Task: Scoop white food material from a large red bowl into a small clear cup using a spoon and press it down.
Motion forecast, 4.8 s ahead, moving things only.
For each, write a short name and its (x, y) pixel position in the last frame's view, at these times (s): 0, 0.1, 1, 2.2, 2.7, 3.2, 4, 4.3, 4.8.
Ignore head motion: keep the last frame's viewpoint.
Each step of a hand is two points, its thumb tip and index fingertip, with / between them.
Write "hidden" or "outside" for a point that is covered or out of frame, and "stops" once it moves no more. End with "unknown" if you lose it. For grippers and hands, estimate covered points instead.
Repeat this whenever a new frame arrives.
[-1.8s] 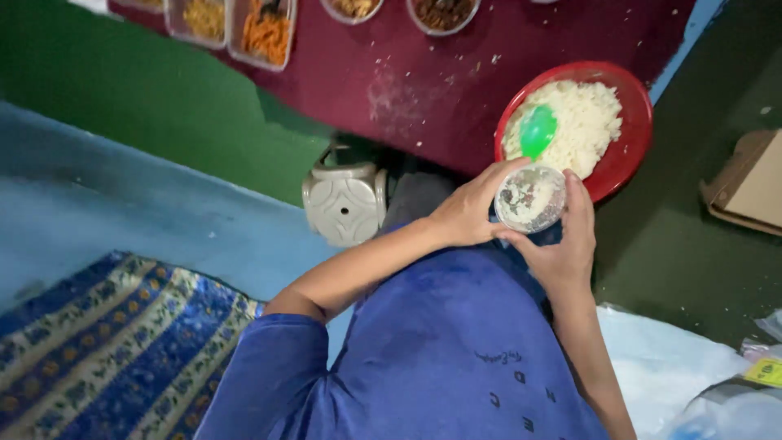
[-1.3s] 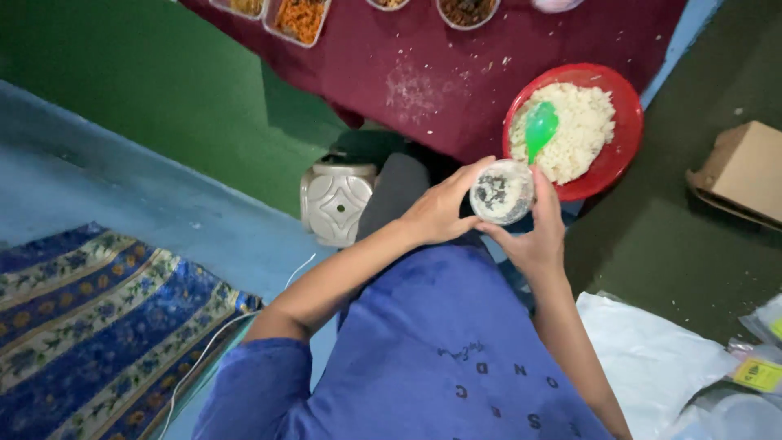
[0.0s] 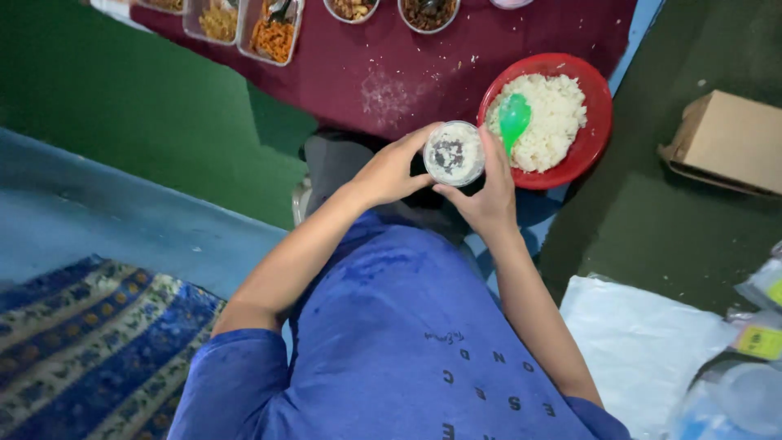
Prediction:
small clear plastic cup: (455, 154) (439, 142) (377, 49) stops
left hand: (438, 177)/(444, 121) (425, 165)/(432, 109) (347, 81)/(350, 42) (346, 160)/(339, 158) unknown
right hand: (432, 187)/(483, 128) (419, 177)/(466, 116) (359, 81)/(414, 49) (369, 83)/(405, 55) (375, 88)/(413, 60) (381, 96)/(415, 74) (363, 138)/(364, 136) (395, 162)/(398, 163) (479, 156)/(496, 152)

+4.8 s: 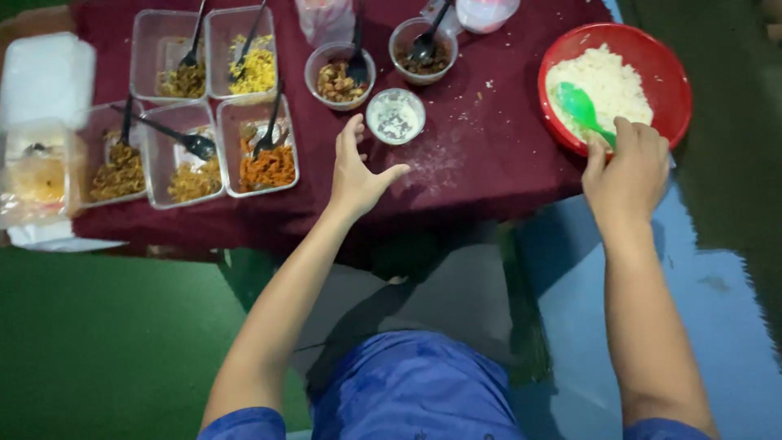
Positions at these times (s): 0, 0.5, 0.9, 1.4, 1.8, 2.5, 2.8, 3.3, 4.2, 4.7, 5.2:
small clear plastic cup: (395, 116) (398, 120) (360, 142) (360, 146) (360, 146) (360, 146) (360, 146) (360, 146) (366, 151) (378, 164) (376, 163)
large red bowl of rice: (615, 92) (614, 96) (562, 116) (518, 123) (516, 126) (516, 124) (517, 125) (519, 126) (536, 120) stops
green plastic rice spoon: (586, 117) (578, 105) (529, 128) (497, 151) (553, 114) (544, 112) (541, 117) (525, 118) (464, 125) (395, 137) (391, 163)
left hand: (407, 169)/(360, 119) (425, 143)/(369, 98) (381, 162)/(335, 119) (400, 173)/(356, 129) (467, 176)/(440, 118) (473, 174)/(438, 104) (474, 174)/(439, 103) (481, 179)/(442, 104) (391, 176)/(330, 118) (398, 202)/(342, 123) (395, 200)/(344, 124)
right hand: (595, 144)/(613, 126) (557, 148)/(577, 133) (521, 171)/(535, 169) (505, 190)/(522, 151) (585, 134)/(586, 137) (589, 135)/(580, 137) (558, 125)/(564, 132) (536, 132)/(538, 129) (492, 140)/(483, 130) (425, 161)/(415, 154) (409, 165)/(418, 172)

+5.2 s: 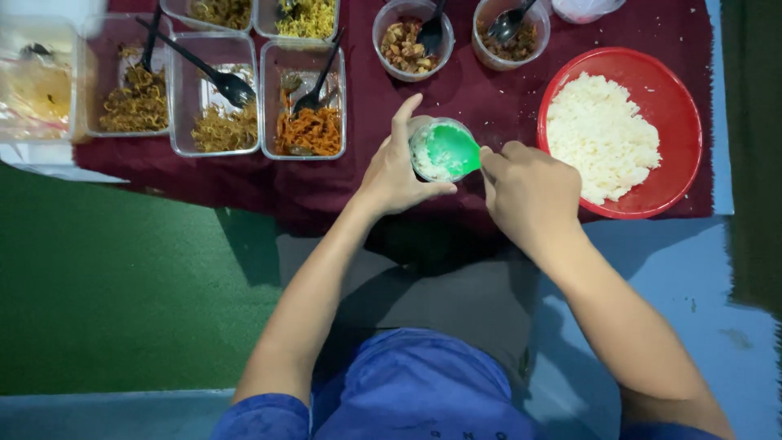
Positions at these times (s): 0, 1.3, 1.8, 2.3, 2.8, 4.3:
small clear plastic cup: (440, 150) (456, 149) (455, 153) (457, 152) stops
green plastic rice spoon: (455, 153) (472, 160) (475, 161) (480, 159) (482, 150) (678, 181)
left hand: (450, 195)/(415, 99) (460, 196)/(435, 104) (461, 199)/(442, 114) (462, 199)/(440, 113) (461, 192)/(442, 115) (462, 184)/(445, 114)
right hand: (484, 164)/(490, 172) (497, 175)/(494, 169) (498, 177)/(496, 167) (507, 179)/(504, 166) (508, 175)/(504, 163) (706, 216)/(693, 234)

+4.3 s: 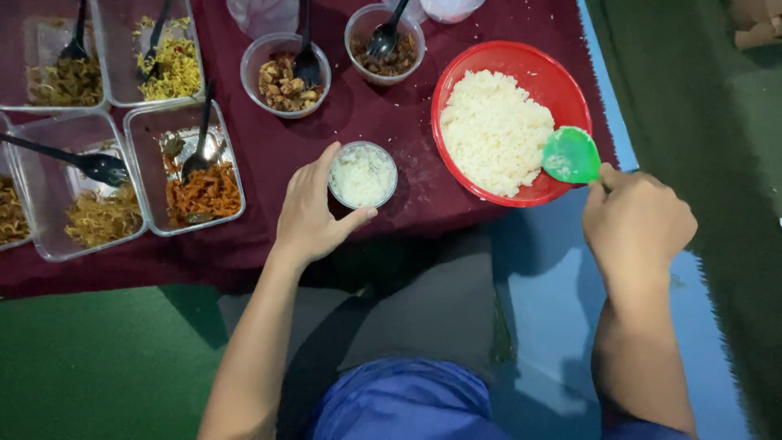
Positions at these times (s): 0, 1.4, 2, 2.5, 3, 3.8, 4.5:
green plastic rice spoon: (574, 158) (472, 147) (390, 152) (379, 170) (381, 173) (395, 170) (401, 183)
left hand: (373, 212)/(337, 145) (375, 215)/(332, 145) (377, 216)/(333, 146) (377, 220)/(335, 148) (377, 220)/(334, 148) (376, 219)/(334, 156) (378, 226)/(349, 157)
right hand: (606, 186)/(599, 205) (503, 172)/(499, 156) (438, 185)/(418, 171) (423, 196)/(411, 187) (419, 197)/(416, 197) (423, 194)/(424, 184) (429, 204)/(427, 191)

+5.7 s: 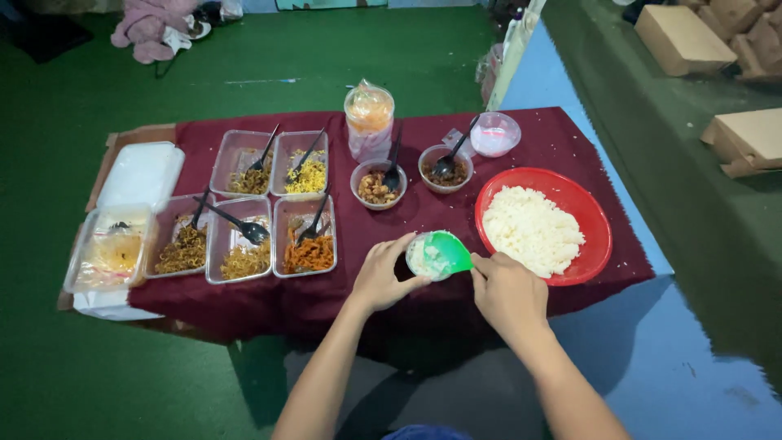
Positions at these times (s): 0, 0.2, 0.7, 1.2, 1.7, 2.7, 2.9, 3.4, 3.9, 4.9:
green plastic rice spoon: (452, 254) (457, 254) (457, 249) (457, 248) (451, 236) (453, 253) (450, 259) (438, 259) (438, 260) (433, 256)
left hand: (429, 284)/(413, 234) (428, 282)/(412, 233) (418, 263)/(408, 231) (427, 281)/(410, 233) (427, 282)/(410, 232) (454, 277)/(419, 226) (439, 287)/(424, 232) (432, 285)/(408, 231) (431, 291)/(405, 237) (427, 287)/(400, 238)
right hand: (472, 271)/(471, 266) (478, 273)/(477, 266) (478, 266)/(478, 262) (482, 262)/(482, 255) (470, 251)/(472, 251) (473, 264)/(472, 270) (469, 267)/(469, 276) (458, 268)/(458, 279) (458, 270)/(453, 273) (453, 272)/(450, 274)

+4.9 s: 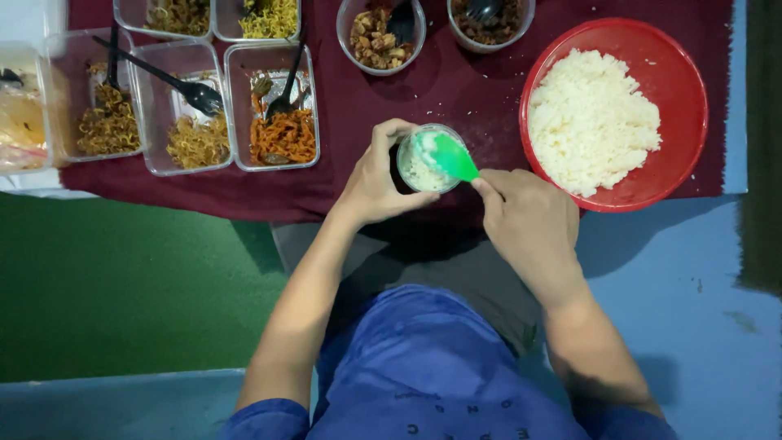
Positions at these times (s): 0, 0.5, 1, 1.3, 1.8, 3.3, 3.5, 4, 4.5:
green plastic rice spoon: (452, 159) (445, 167) (444, 176) (448, 171) (460, 154) (459, 163) (453, 174) stops
left hand: (437, 197)/(409, 127) (436, 202)/(411, 126) (439, 205)/(414, 130) (439, 197)/(415, 128) (440, 205)/(421, 123) (438, 202)/(427, 126) (431, 197)/(429, 122) (431, 211)/(424, 134) (434, 209)/(429, 128)
right hand: (476, 187)/(471, 186) (475, 183)/(468, 181) (488, 176)/(481, 200) (490, 184)/(480, 200) (485, 179)/(482, 172) (482, 182)/(477, 182) (487, 185)/(479, 185) (476, 191)/(468, 191) (475, 186)/(470, 187)

